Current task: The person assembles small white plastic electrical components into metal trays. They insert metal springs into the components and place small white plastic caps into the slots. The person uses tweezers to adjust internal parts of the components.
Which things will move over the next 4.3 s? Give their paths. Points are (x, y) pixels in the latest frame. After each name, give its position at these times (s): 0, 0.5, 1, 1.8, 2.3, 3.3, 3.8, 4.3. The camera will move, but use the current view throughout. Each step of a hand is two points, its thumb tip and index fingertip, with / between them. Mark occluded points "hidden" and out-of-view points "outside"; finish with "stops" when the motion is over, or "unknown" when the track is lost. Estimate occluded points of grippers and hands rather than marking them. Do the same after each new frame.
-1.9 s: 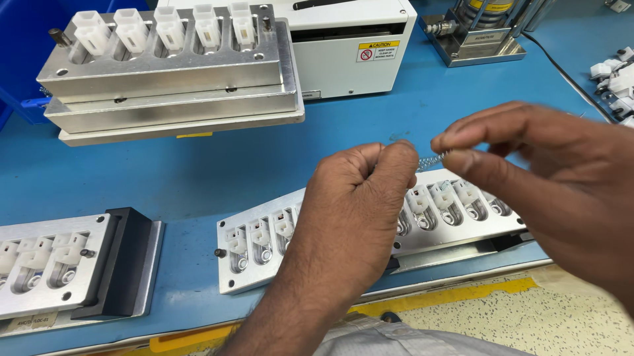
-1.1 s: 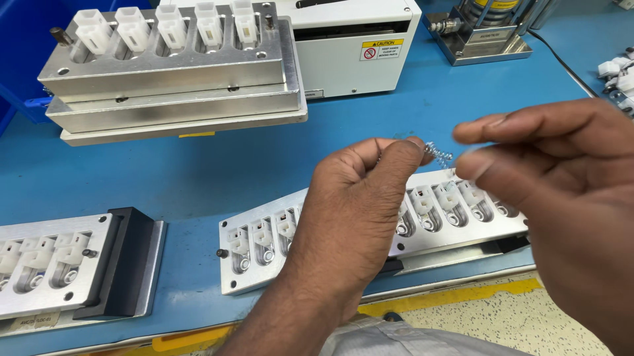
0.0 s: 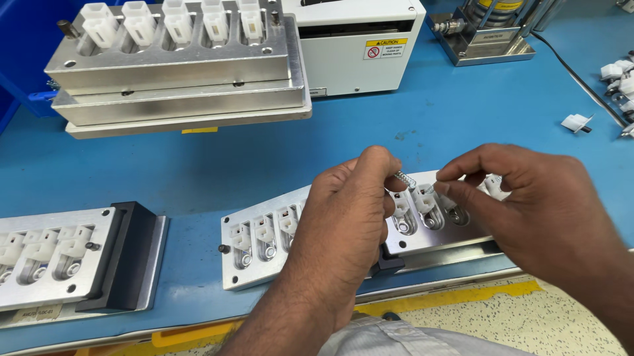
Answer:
bunch of metal springs: (404, 178) (403, 179) (389, 199) (343, 196) hidden hidden hidden hidden
small metal coil spring: hidden hidden (417, 165) (401, 192) hidden hidden hidden hidden
small metal coil spring: hidden hidden hidden hidden hidden (274, 179) (256, 191) (266, 190)
left hand: (392, 167)/(401, 197) (391, 169)/(404, 194) (401, 172)/(417, 187) (336, 170)/(362, 159) (383, 185)/(356, 139) (260, 188)/(287, 211) (242, 204)/(271, 222) (254, 209)/(284, 223)
right hand: (449, 189)/(449, 182) (431, 200)/(431, 180) (426, 185)/(427, 158) (417, 198)/(415, 189) (404, 163)/(393, 169) (355, 177)/(350, 168) (360, 187)/(354, 176) (365, 179)/(360, 175)

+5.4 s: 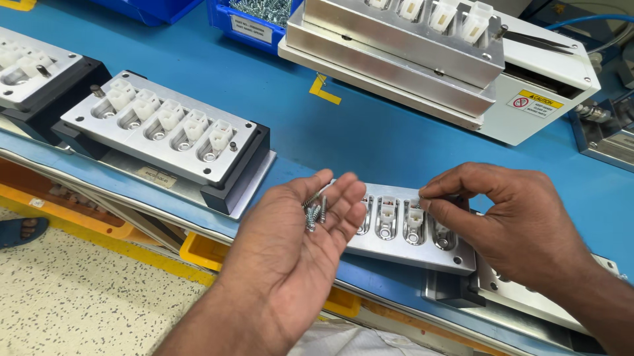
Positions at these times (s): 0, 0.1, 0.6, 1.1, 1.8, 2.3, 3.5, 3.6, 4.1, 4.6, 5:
bunch of metal springs: (314, 214) (319, 207) (374, 223) (294, 201) (301, 196) (326, 167) (295, 189) (299, 183) (337, 186) (339, 161) (347, 173)
small metal coil spring: hidden hidden (394, 157) (406, 181) (391, 199) hidden hidden hidden hidden hidden hidden
small metal coil spring: hidden hidden hidden hidden (319, 180) (354, 163) (369, 193) (367, 195) hidden hidden hidden
left hand: (317, 180)/(334, 182) (318, 167)/(339, 172) (373, 153)/(403, 219) (294, 173)/(302, 170) (304, 183)/(307, 170) (346, 161)/(334, 145) (299, 190)/(299, 183) (306, 192)/(307, 181) (340, 203)/(336, 182) (341, 176)/(349, 162) (352, 190)/(350, 166)
right hand: (429, 209)/(428, 203) (432, 209)/(429, 203) (438, 173)/(421, 165) (428, 188)/(427, 182) (403, 206)/(405, 198) (384, 181)/(377, 151) (380, 200)/(378, 193) (379, 200)/(371, 194) (339, 185)/(342, 195) (365, 157)/(364, 168) (363, 160)/(375, 169)

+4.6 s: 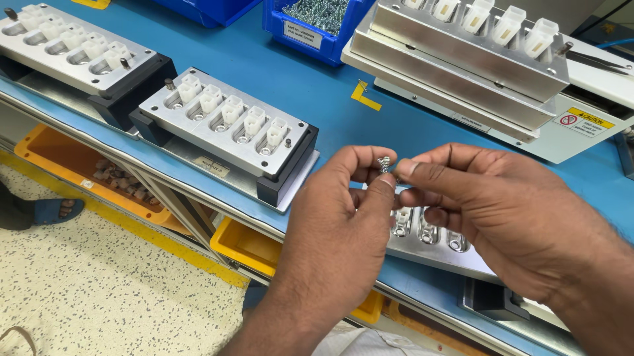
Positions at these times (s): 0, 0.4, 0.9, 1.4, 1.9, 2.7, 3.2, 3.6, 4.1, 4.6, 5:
bunch of metal springs: (384, 165) (390, 178) (355, 173) (334, 179) (367, 177) (381, 136) (315, 122) (249, 106) (257, 120) (283, 121) (253, 108)
small metal coil spring: hidden hidden (397, 179) (381, 195) (381, 195) hidden hidden hidden hidden hidden hidden
small metal coil spring: hidden hidden hidden hidden hidden hidden (312, 129) (331, 146) (312, 150) (296, 138) (281, 127)
left hand: (389, 179)/(393, 167) (398, 194)/(393, 171) (355, 185)/(359, 187) (327, 187)/(331, 187) (365, 194)/(369, 182) (361, 127)/(383, 162) (304, 118)/(314, 158) (226, 110)/(237, 137) (238, 119)/(251, 138) (251, 104)/(262, 135) (239, 98)/(247, 142)
right hand: (411, 163)/(407, 174) (408, 167)/(417, 176) (422, 175)/(422, 174) (390, 197)/(387, 185) (396, 189)/(387, 174) (409, 145)/(404, 139) (349, 136)/(356, 124) (346, 150)/(360, 145) (318, 166)/(325, 156) (312, 135)/(328, 129) (328, 147)/(336, 139)

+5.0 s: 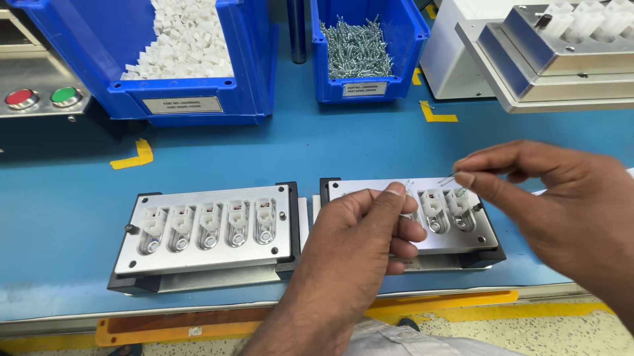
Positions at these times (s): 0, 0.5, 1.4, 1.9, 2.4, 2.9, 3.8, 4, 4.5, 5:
small metal coil spring: (446, 181) (433, 193) hidden hidden (424, 195) stops
tangled cluster of metal springs: hidden hidden hidden hidden hidden hidden outside outside (422, 56) (360, 92)
left hand: (396, 187)/(415, 222) (400, 196)/(418, 221) (405, 215)/(399, 241) (399, 56)/(396, 46) (360, 70)/(363, 65) (365, 34)/(371, 21) (350, 5)/(367, 9) outside/(388, 6) (431, 56)/(439, 96) (355, 91)/(381, 124)
right hand: (470, 183)/(466, 172) (445, 198)/(448, 188) (435, 198)/(430, 186) (436, 206)/(423, 183) (551, 235)/(550, 221) (507, 207)/(498, 197) (503, 243)/(491, 231) (509, 182)/(496, 164) (469, 80)/(459, 70) (447, 103)/(449, 97)

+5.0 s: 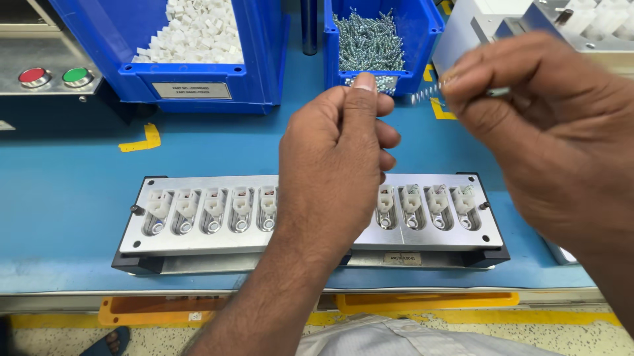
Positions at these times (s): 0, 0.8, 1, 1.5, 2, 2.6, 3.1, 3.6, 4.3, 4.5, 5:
tangled cluster of metal springs: (372, 84) (323, 154) (329, 161) (360, 169) (372, 152) (391, 155) (381, 137) (355, 137) (343, 147) (291, 159) (302, 159)
small metal coil spring: (427, 94) (393, 183) (392, 185) hidden hidden hidden hidden (379, 189) (379, 189) (379, 189) hidden
small metal coil spring: hidden hidden hidden hidden hidden hidden hidden (359, 125) (379, 133) (365, 180) (346, 188)
left hand: (368, 82)/(392, 118) (321, 158)/(348, 185) (327, 166)/(351, 192) (364, 186)/(367, 211) (386, 166)/(380, 152) (379, 160)/(391, 177) (357, 130)/(381, 163) (370, 148)/(368, 165) (327, 143)/(338, 166) (276, 153)/(294, 167) (285, 162)/(303, 169)
right hand: (462, 98)/(465, 92) (409, 186)/(411, 182) (411, 191)/(407, 184) (395, 171)/(379, 150) (393, 154)/(374, 152) (408, 133)/(396, 147) (419, 111)/(381, 119) (416, 109)/(391, 113) (410, 133)/(402, 124) (391, 174)/(384, 166) (358, 202)/(349, 179)

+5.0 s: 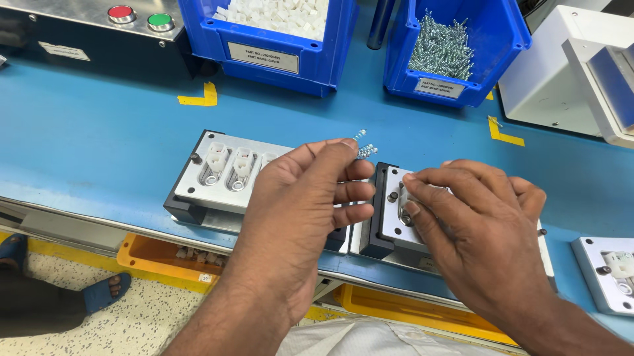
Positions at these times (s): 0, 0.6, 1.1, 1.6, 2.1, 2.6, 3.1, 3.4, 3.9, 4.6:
tangled cluster of metal springs: (364, 147) (405, 164) (347, 148) (317, 148) (292, 166) (268, 163) (286, 125) (313, 140) (286, 145) (237, 166)
small metal coil spring: hidden hidden hidden (358, 117) (328, 157) (320, 168) hidden hidden hidden hidden
small metal coil spring: hidden hidden hidden hidden hidden hidden hidden hidden (317, 161) (304, 155)
left hand: (348, 146)/(360, 158) (379, 149)/(397, 178) (332, 142)/(343, 146) (329, 150)/(327, 150) (279, 161)/(291, 159) (268, 161)/(280, 157) (282, 137)/(282, 123) (310, 152)/(318, 132) (288, 166)/(284, 156) (235, 182)/(250, 175)
right hand: (407, 203)/(402, 179) (420, 130)/(411, 122) (369, 133)/(359, 135) (380, 109)/(372, 141) (340, 155)/(334, 146) (329, 169)/(319, 158) (315, 152)/(313, 147) (332, 139)/(323, 129) (336, 144)/(327, 141) (317, 157)/(315, 147)

